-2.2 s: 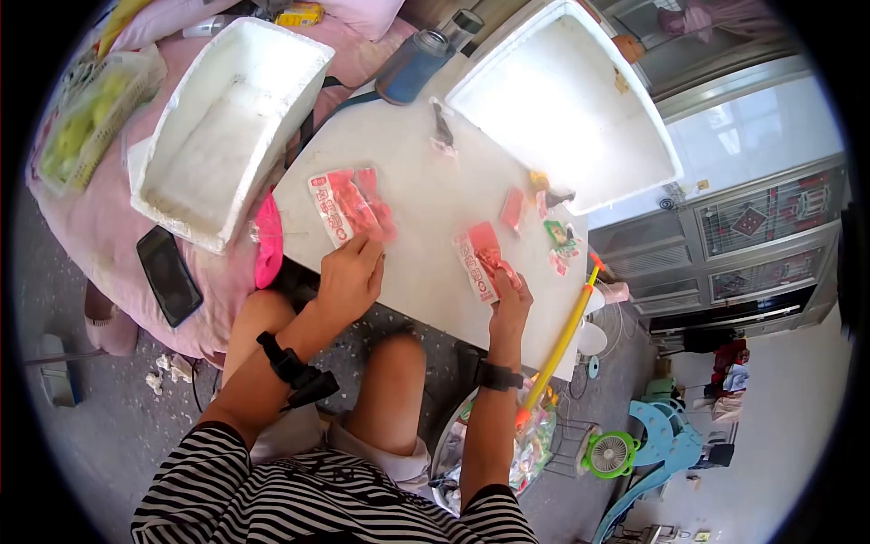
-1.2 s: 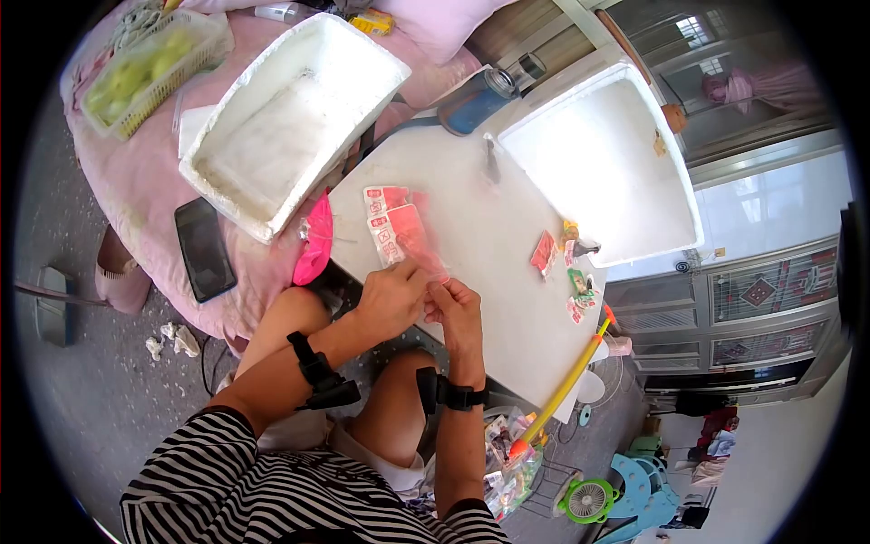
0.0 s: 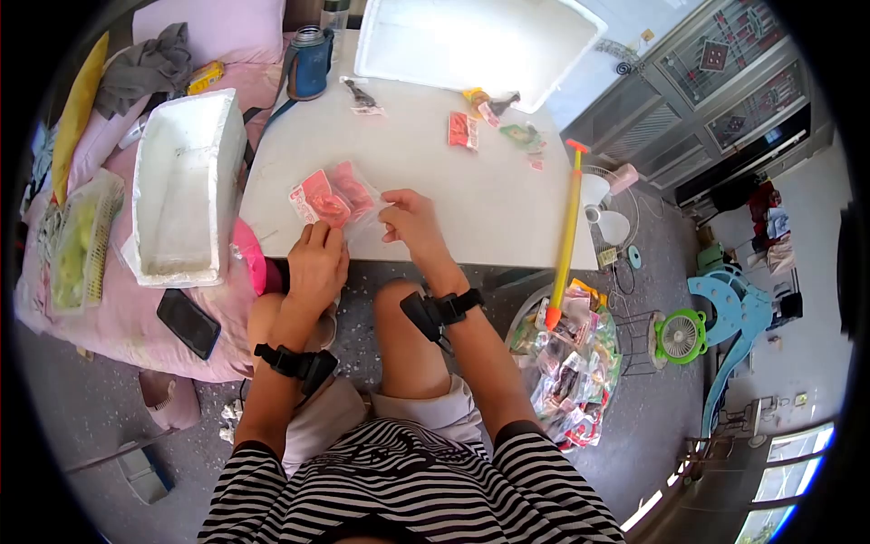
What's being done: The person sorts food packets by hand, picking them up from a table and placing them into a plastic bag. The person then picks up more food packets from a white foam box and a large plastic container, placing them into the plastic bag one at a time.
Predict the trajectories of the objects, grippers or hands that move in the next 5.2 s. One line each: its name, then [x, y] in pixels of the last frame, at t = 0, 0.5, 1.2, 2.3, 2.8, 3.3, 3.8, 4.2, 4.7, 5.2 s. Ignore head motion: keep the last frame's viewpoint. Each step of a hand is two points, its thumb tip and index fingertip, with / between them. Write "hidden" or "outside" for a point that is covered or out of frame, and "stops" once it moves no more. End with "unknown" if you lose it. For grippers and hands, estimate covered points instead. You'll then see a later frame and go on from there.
clear plastic bag with red packets: [339, 197] [430, 303] [649, 366] hidden hidden hidden hidden hidden hidden hidden
red and white food packet: [321, 200] [418, 304] [647, 374] hidden hidden hidden hidden hidden hidden hidden
clear plastic bag: hidden hidden hidden hidden [180, 203] [180, 182] [316, 188] [320, 181] [340, 176] [349, 174]
left hand: [345, 251]/[338, 231] [373, 299]/[391, 285] [516, 375]/[515, 369] [210, 209]/[208, 194] [180, 227]/[179, 231] [192, 198]/[192, 208] [347, 210]/[335, 198] [359, 214]/[355, 215] [355, 205]/[354, 196] [364, 217]/[362, 215]
right hand: [383, 212]/[382, 199] [474, 260]/[471, 242] [675, 371]/[674, 360] [445, 328]/[441, 313] [438, 329]/[436, 314] [376, 280]/[375, 263] [360, 199]/[359, 211] [360, 183]/[366, 198] [382, 205]/[394, 217] [543, 148]/[557, 151]

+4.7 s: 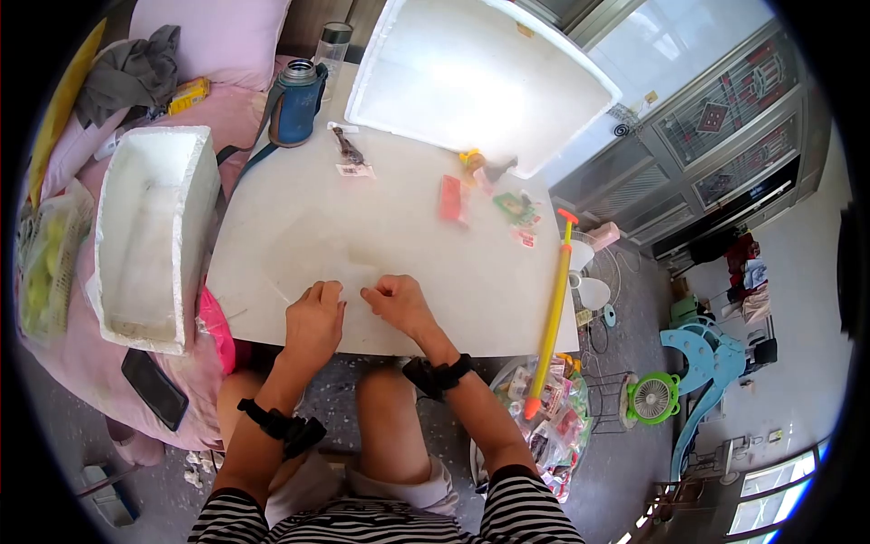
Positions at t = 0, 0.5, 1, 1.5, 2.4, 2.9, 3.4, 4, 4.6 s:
clear plastic bag: [319, 258] [330, 254] [313, 246] [303, 248] [287, 260] stops
green food packet: [514, 208] [514, 208] [493, 210] [415, 229] stops
dark drumstick packet: [495, 171] [495, 171] [495, 171] [495, 171] [480, 250] [467, 265] [471, 267] [471, 290] [459, 304]
dark drumstick packet: [526, 224] [526, 224] [507, 225] [442, 247] stops
left hand: [335, 298]/[335, 289] [344, 306]/[342, 305] [328, 290]/[327, 290] [327, 291]/[328, 287] [324, 307]/[324, 295] [330, 310]/[325, 303] [340, 313]/[327, 303] [336, 316]/[325, 306] [332, 316]/[323, 307]
right hand: [363, 293]/[376, 305] [537, 224]/[551, 226] [507, 229]/[511, 213] [505, 189]/[509, 176] [488, 280]/[507, 268] [487, 261]/[513, 251] [456, 291]/[505, 281] [471, 313]/[473, 319] [469, 294]/[482, 297]

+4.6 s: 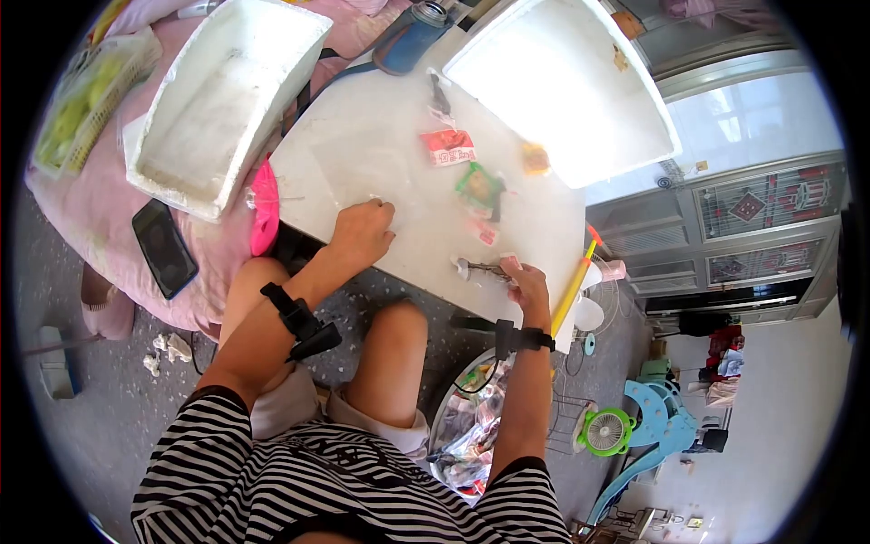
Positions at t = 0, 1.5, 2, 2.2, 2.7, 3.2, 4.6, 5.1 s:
clear plastic bag: [362, 169] [359, 185] [338, 174] [338, 174] [335, 175] [342, 174] [324, 173] [328, 168]
dark drumstick packet: [489, 269] [380, 193] [358, 176] [359, 179] [356, 176] [357, 174] [339, 174] [342, 169]
dark drumstick packet: [439, 99] [439, 99] [439, 99] [439, 99] [455, 96] [449, 279] [313, 183] [316, 176]
left hand: [386, 233]/[381, 222] [406, 235]/[415, 224] [382, 230]/[386, 219] [370, 233]/[376, 218] [375, 231]/[378, 223] [387, 220]/[385, 215] [364, 223]/[364, 220] [363, 215]/[365, 211]
right hand: [505, 262]/[511, 270] [405, 238]/[395, 236] [403, 223]/[399, 238] [450, 154]/[461, 149] [464, 105]/[463, 103] [480, 288]/[470, 274] [410, 226]/[404, 238] [520, 176]/[522, 189]

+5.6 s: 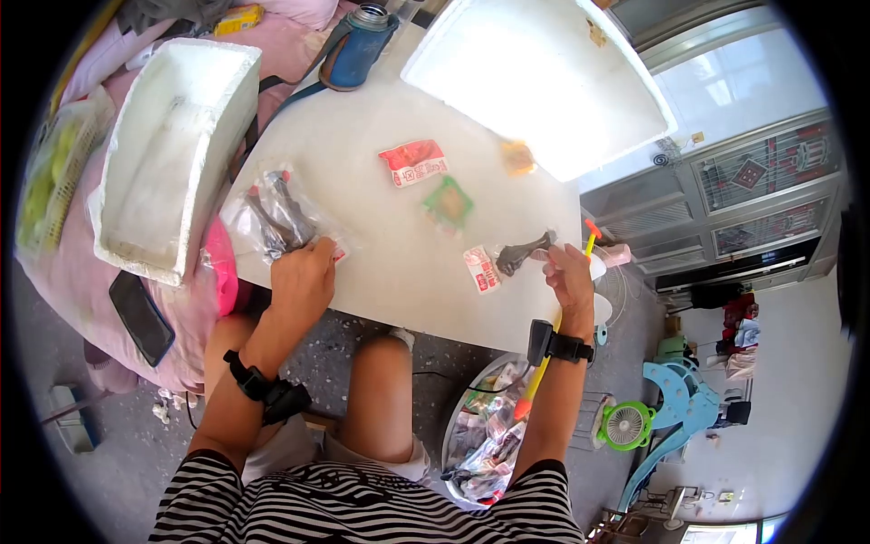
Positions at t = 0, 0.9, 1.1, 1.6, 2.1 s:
clear plastic bag: [279, 218] [257, 235] [257, 233] [255, 236] [255, 223]
dark drumstick packet: [269, 226] [253, 243] [252, 240] hidden hidden
dark drumstick packet: [511, 258] [382, 296] [372, 285] [299, 238] [255, 210]
left hand: [328, 258]/[324, 259] [312, 296]/[309, 282] [311, 294]/[308, 287] [305, 290]/[302, 287] [293, 291]/[291, 279]
right hand: [552, 248]/[552, 249] [432, 320]/[429, 305] [416, 315]/[414, 298] [344, 272]/[346, 254] [313, 245]/[302, 251]

